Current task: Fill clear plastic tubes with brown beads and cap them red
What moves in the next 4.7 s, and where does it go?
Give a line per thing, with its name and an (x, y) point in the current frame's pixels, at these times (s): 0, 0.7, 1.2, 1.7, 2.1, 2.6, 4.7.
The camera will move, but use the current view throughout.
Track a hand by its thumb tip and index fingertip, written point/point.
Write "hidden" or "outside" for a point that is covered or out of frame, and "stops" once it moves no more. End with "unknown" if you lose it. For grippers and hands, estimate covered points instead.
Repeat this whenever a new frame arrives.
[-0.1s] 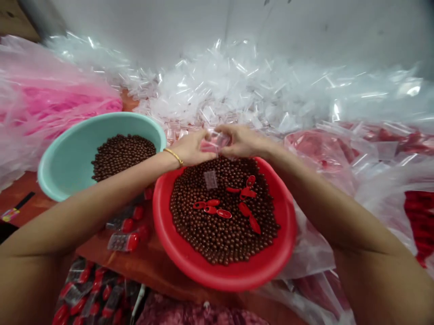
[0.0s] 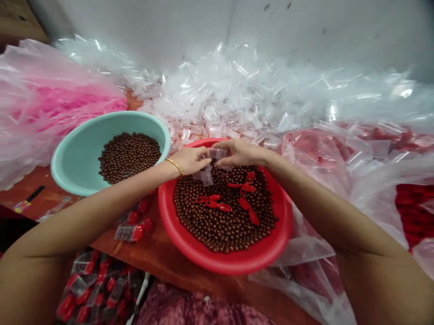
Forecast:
bunch of clear plastic tubes: (214, 156) (207, 185) (203, 183) stops
clear plastic tube: hidden (193, 193) (205, 195) (219, 198) (233, 201) (224, 197) (138, 239)
red cap: hidden hidden (219, 180) (238, 167) (246, 168) (233, 182) (147, 231)
left hand: (210, 161)/(208, 158) (187, 200)/(192, 191) (199, 218)/(198, 215) (237, 213)/(239, 211) (237, 216)/(238, 200) (237, 208)/(233, 195) unknown
right hand: (217, 163)/(209, 156) (213, 181)/(213, 175) (228, 194)/(227, 193) (244, 184)/(238, 181) (256, 177)/(249, 183) (242, 202)/(229, 183) (235, 193)/(238, 187)

